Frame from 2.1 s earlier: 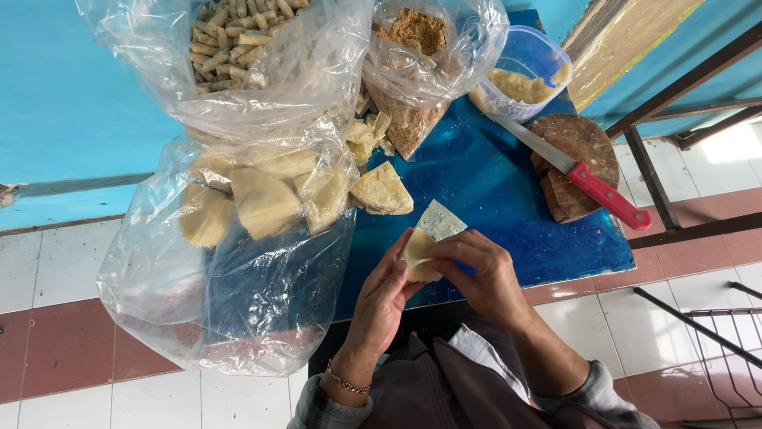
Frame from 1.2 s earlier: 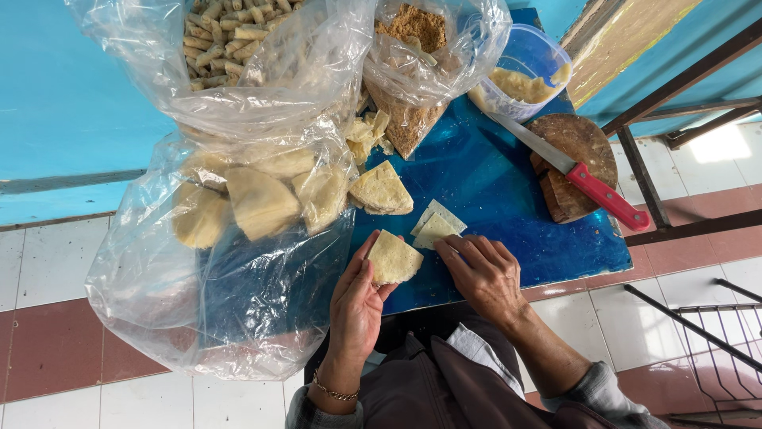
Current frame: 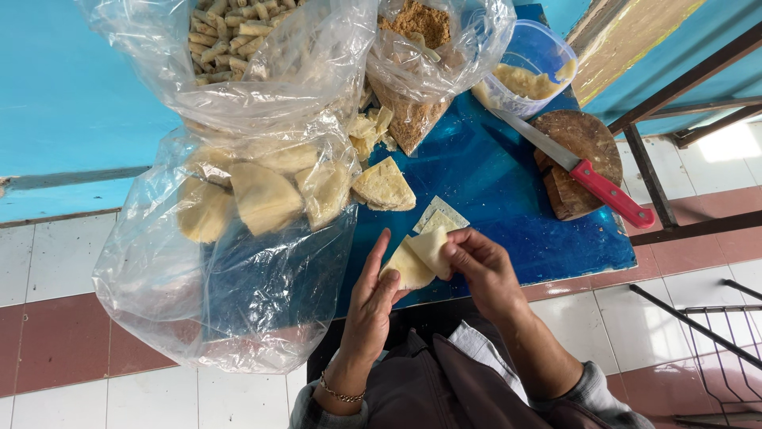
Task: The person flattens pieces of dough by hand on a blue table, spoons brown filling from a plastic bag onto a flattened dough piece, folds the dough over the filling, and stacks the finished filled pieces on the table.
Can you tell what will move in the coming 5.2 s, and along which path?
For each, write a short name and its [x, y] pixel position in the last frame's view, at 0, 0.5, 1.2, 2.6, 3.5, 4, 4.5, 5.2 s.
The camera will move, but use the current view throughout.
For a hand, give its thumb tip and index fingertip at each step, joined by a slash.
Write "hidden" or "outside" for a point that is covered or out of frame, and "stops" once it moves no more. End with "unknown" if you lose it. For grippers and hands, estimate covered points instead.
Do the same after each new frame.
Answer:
stack of triangular dough wrappers: [407, 266] [387, 259] [399, 261] [384, 264] [402, 267] stops
thin triangular dough sheet: [431, 250] [448, 236] [442, 242] [440, 234] stops
left hand: [393, 268]/[387, 232] [366, 263]/[362, 229] [373, 268]/[372, 228] [371, 268]/[359, 231] [388, 270]/[377, 231] stops
right hand: [451, 247]/[443, 244] [461, 252]/[458, 246] [432, 272]/[439, 250] [446, 281]/[442, 268] [465, 263]/[472, 258] [462, 254]/[470, 251] [437, 226]/[438, 217] [440, 224]/[443, 217]

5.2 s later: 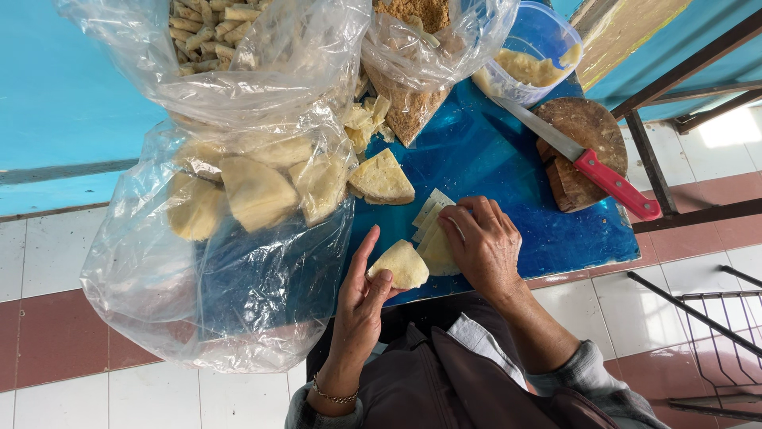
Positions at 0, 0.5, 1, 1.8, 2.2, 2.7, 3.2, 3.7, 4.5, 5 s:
stack of triangular dough wrappers: [400, 266] [407, 261] [410, 275] [392, 267] [391, 267] [397, 267] [432, 277] [450, 279] [448, 263] [453, 263]
thin triangular dough sheet: hidden hidden [419, 258] [444, 252] [445, 258] [446, 258] [449, 248] stops
left hand: [387, 268]/[377, 229] [388, 271]/[381, 228] [413, 279]/[390, 231] [384, 267]/[367, 227] [382, 267]/[365, 227] [393, 269]/[374, 226] [426, 282]/[407, 229] [439, 286]/[434, 245] [437, 277]/[439, 257] [436, 274]/[443, 253]
right hand: [443, 220]/[446, 212] [415, 287]/[415, 270] [431, 272]/[428, 269] [466, 258]/[464, 251] [457, 287]/[448, 273] [458, 297]/[442, 276] [447, 291]/[444, 281] [471, 280]/[470, 268] [469, 259]/[469, 243] [494, 116]/[497, 65]

